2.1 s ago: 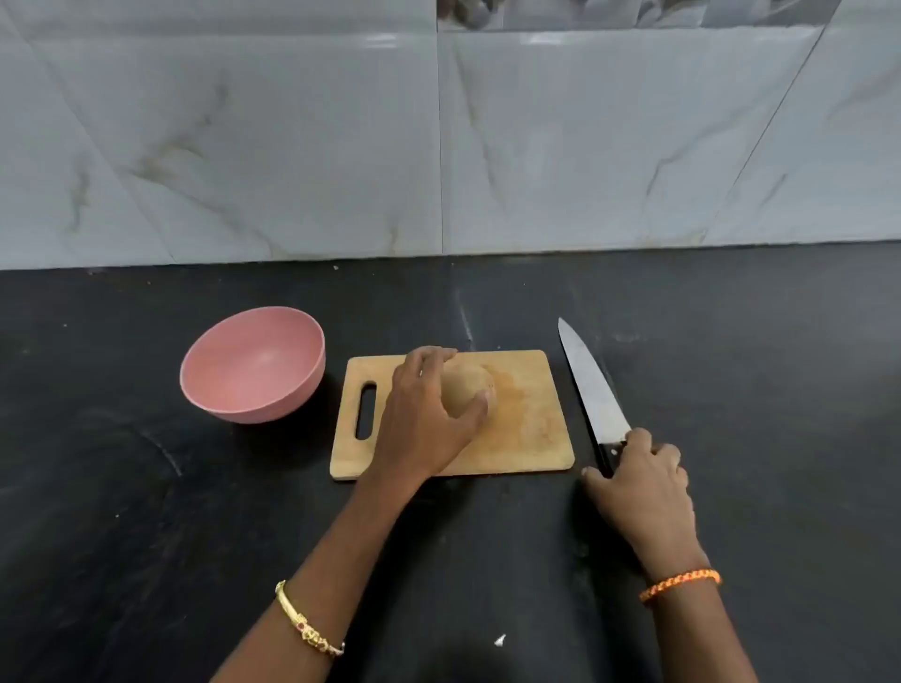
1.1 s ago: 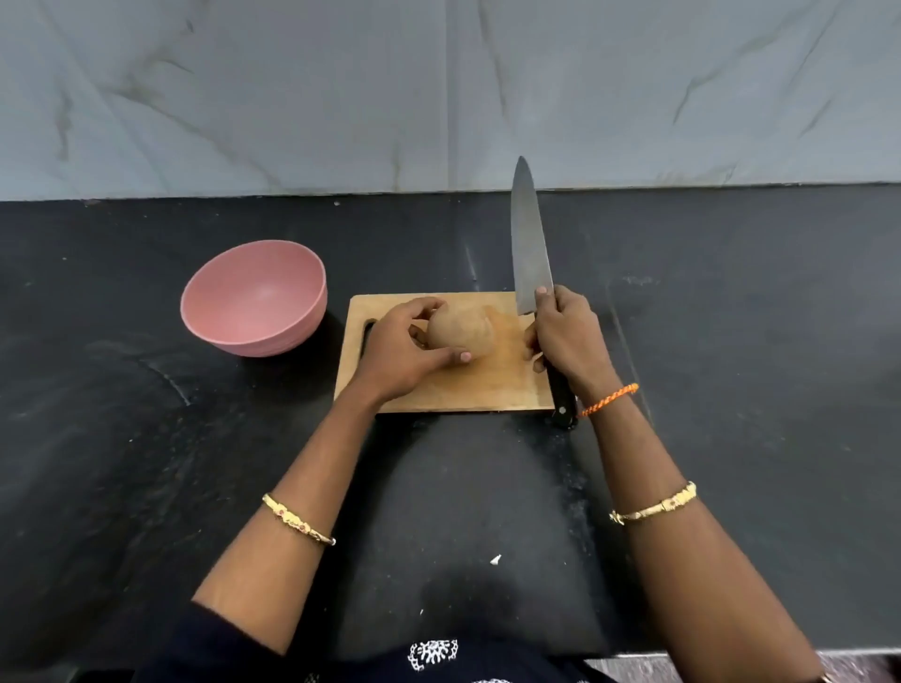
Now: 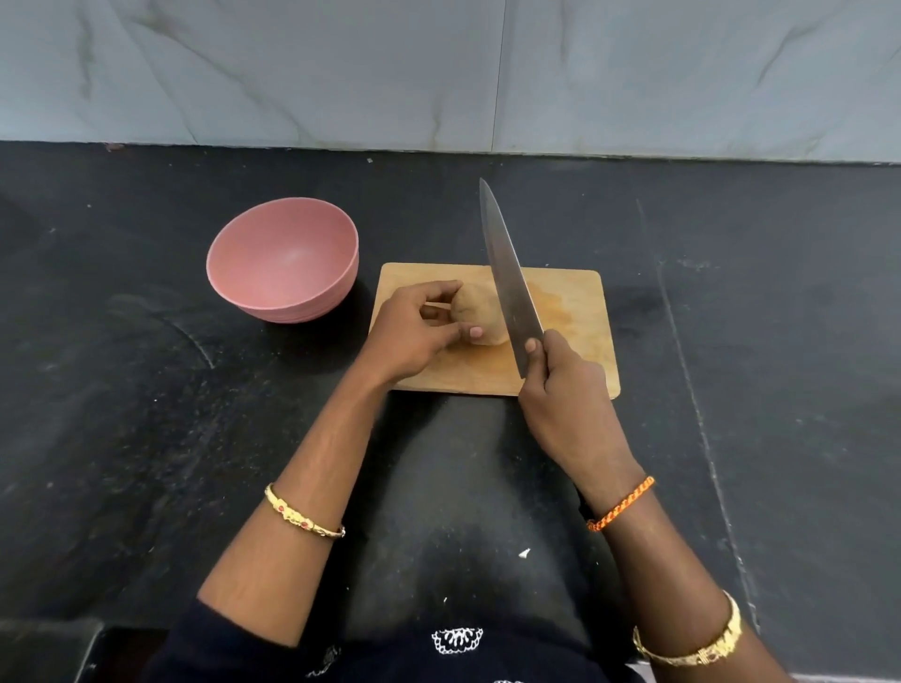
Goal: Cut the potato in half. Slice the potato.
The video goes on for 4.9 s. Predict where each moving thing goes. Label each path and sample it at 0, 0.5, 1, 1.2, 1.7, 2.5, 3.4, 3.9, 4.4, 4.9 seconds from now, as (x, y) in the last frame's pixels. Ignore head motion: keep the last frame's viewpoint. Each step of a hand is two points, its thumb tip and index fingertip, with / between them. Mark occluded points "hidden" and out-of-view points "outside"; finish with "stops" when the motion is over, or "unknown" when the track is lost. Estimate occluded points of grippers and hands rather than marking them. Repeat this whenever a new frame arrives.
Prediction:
chef's knife with black handle: (522, 320) (517, 325) (511, 322) (511, 322) (507, 366) (571, 263) (489, 261) (592, 314) (603, 317) (619, 318)
brown-skinned potato: (481, 314) (481, 313) (482, 312) (482, 312) (474, 308) (434, 319) (415, 307) (544, 311) (548, 313) (543, 325)
potato half with yellow cut face: hidden hidden hidden hidden (517, 305) (511, 306) (449, 287) stops
left hand: (484, 333)/(465, 285) (483, 332)/(466, 281) (483, 332)/(464, 279) (482, 328)/(462, 278) (470, 330)/(460, 289) (458, 355)/(440, 280) (449, 335)/(415, 274) (567, 344)/(546, 270) (541, 324)/(549, 303) (577, 348)/(534, 288)
right hand: (530, 337)/(528, 365) (516, 345)/(516, 360) (505, 343)/(509, 350) (505, 339)/(510, 347) (511, 395)/(517, 397) (515, 287)/(561, 287) (436, 285)/(482, 273) (587, 295)/(592, 329) (572, 294)/(586, 320) (626, 315)/(610, 342)

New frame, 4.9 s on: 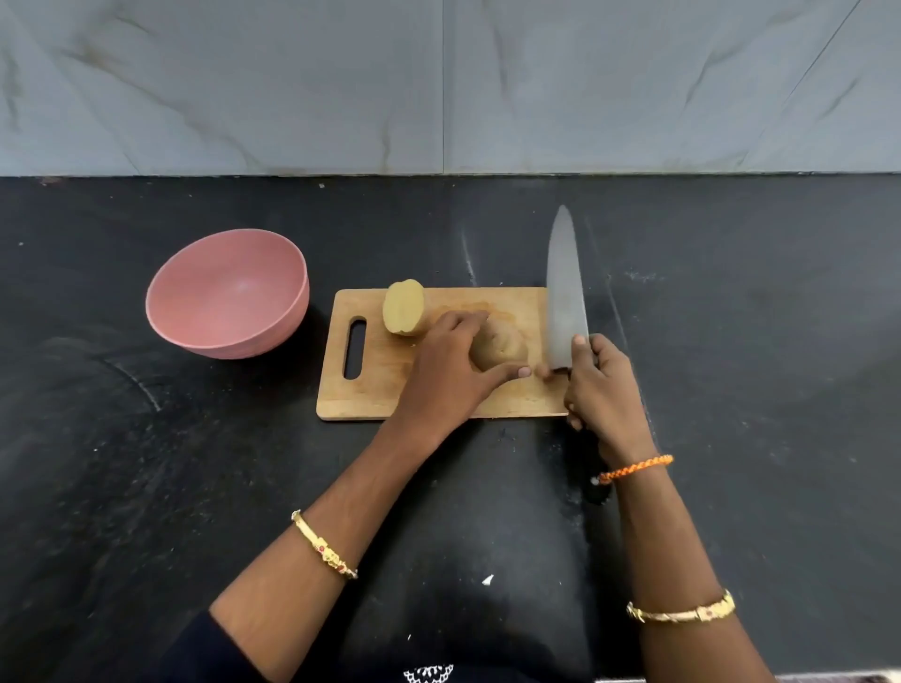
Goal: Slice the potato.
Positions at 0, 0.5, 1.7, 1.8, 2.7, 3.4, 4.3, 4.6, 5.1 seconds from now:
chef's knife with black handle: (569, 335) (546, 371) (569, 370) (562, 381) (534, 368) (542, 376) (525, 405) (543, 408) (536, 374)
brown-skinned potato: (497, 345) (487, 353) (493, 353) (491, 354) (484, 356) stops
left hand: (530, 367)/(487, 309) (507, 379)/(494, 316) (497, 381)/(500, 311) (494, 372)/(504, 316) (500, 374)/(478, 326) (494, 378)/(478, 323) stops
right hand: (576, 332)/(562, 358) (559, 366)/(546, 392) (575, 368)/(566, 400) (568, 379)/(560, 414) (537, 370)/(535, 395) (550, 376)/(549, 412) (528, 410)/(531, 431) (544, 404)/(544, 439) (538, 373)/(536, 400)

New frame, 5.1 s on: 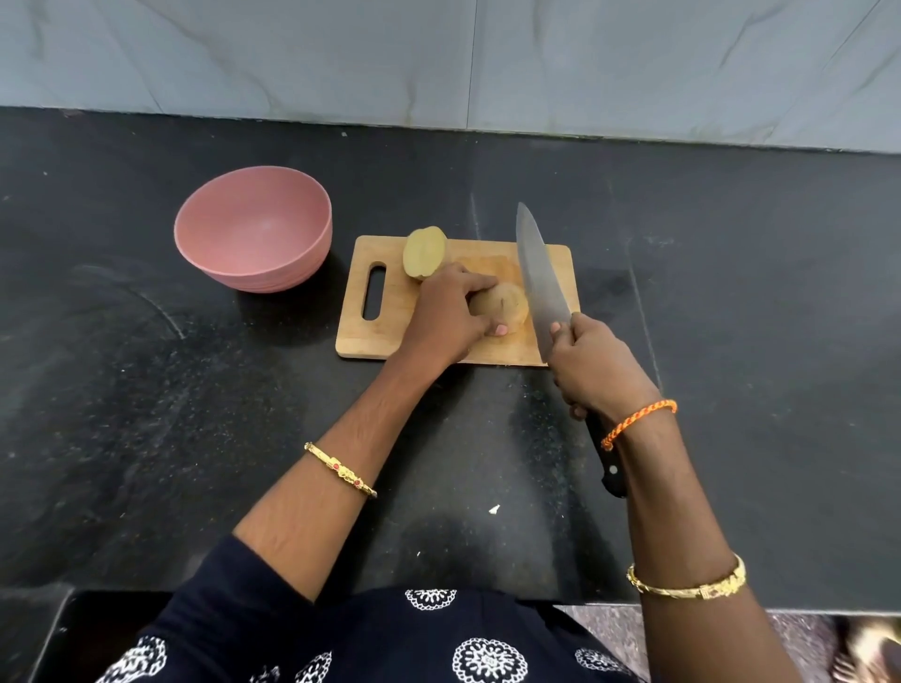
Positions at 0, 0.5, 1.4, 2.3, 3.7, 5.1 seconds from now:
chef's knife with black handle: (552, 321) (534, 344) (538, 324) (540, 312) (528, 347) (538, 320)
right hand: (553, 320)/(551, 346) (534, 354)/(535, 373) (538, 329)/(539, 346) (543, 314)/(541, 338) (531, 363)/(532, 377) (539, 325)/(537, 348)

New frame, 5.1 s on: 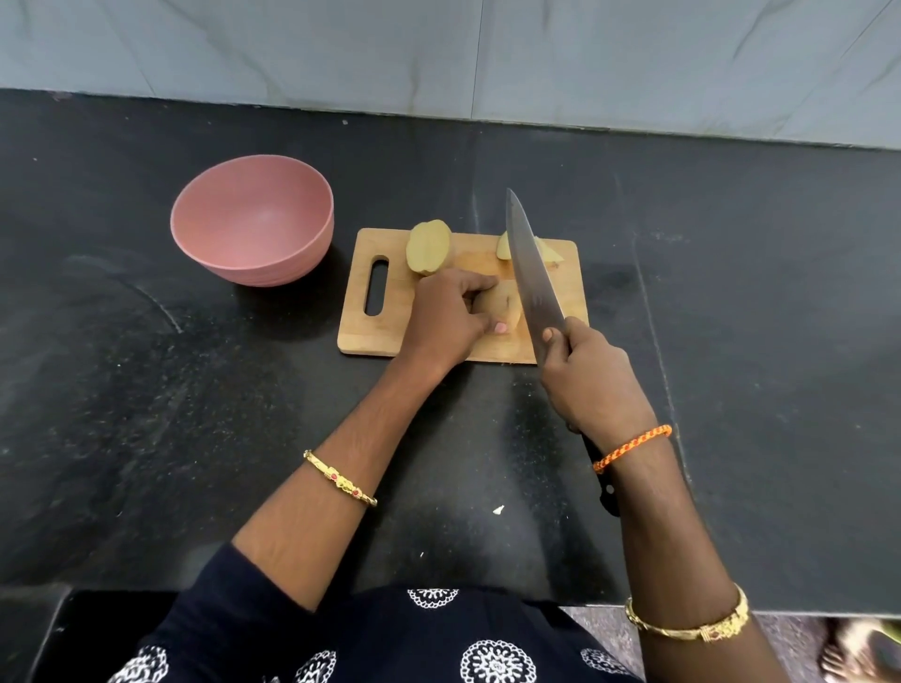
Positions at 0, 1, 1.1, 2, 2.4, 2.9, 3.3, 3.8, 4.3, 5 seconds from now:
chef's knife with black handle: (545, 318) (551, 364) (555, 351) (521, 341) (544, 339) (526, 323) (515, 348) (533, 335) (523, 322) (516, 336)
right hand: (546, 324)/(544, 346) (555, 375)/(554, 404) (557, 359)/(558, 390) (528, 372)/(531, 379) (554, 353)/(564, 388) (526, 337)/(533, 354) (519, 372)/(522, 382) (537, 346)/(540, 368) (523, 336)/(526, 353) (520, 364)/(526, 372)

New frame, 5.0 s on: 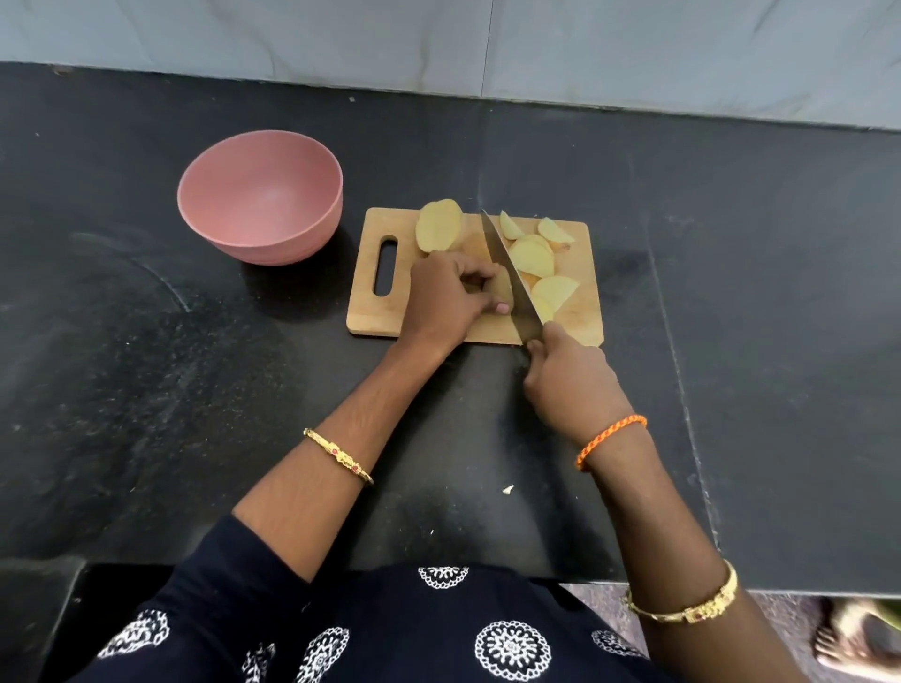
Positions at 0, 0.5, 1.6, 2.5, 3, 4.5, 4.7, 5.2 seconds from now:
chef's knife with black handle: (528, 318) (552, 308) (529, 299) (535, 312) (530, 304) (522, 325) (533, 350) (529, 310)
right hand: (532, 347)/(537, 354) (556, 327)/(562, 354) (534, 307)/(541, 341) (540, 319)/(544, 350) (528, 313)/(529, 331) (521, 334)/(520, 343) (534, 359)/(534, 376) (531, 314)/(533, 340)

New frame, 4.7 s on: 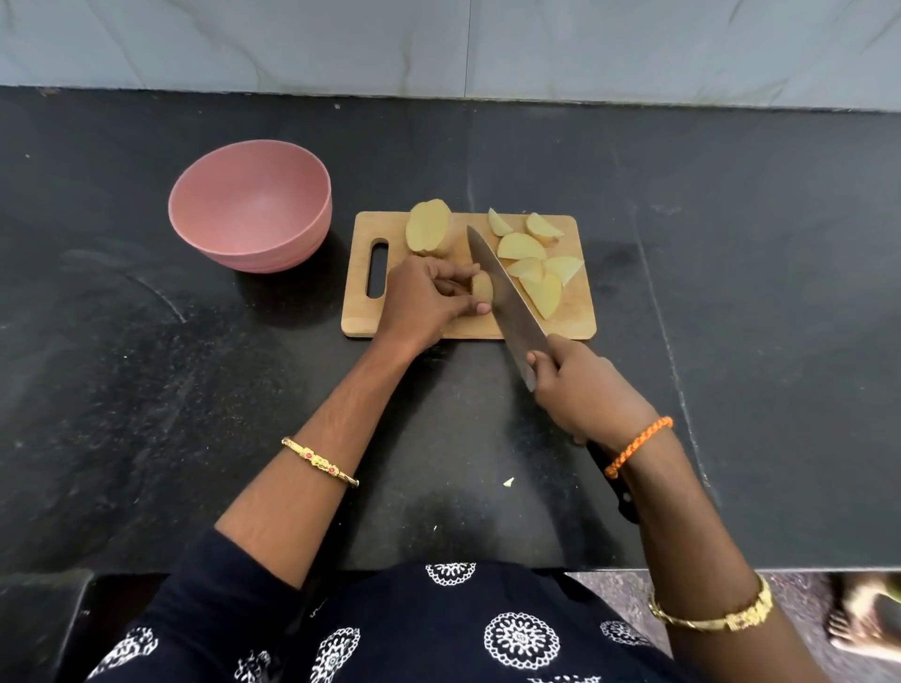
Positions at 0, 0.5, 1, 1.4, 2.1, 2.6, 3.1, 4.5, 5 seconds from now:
chef's knife with black handle: (527, 342) (520, 302) (522, 300) (523, 334) (516, 296) (516, 292) (504, 310) (511, 298) (505, 321)
right hand: (528, 350)/(529, 368) (522, 306)/(526, 332) (521, 309)/(524, 323) (527, 349)/(530, 368) (519, 303)/(526, 329) (515, 301)/(522, 320) (505, 331)/(514, 343) (513, 322)/(521, 335) (509, 347)/(518, 362)

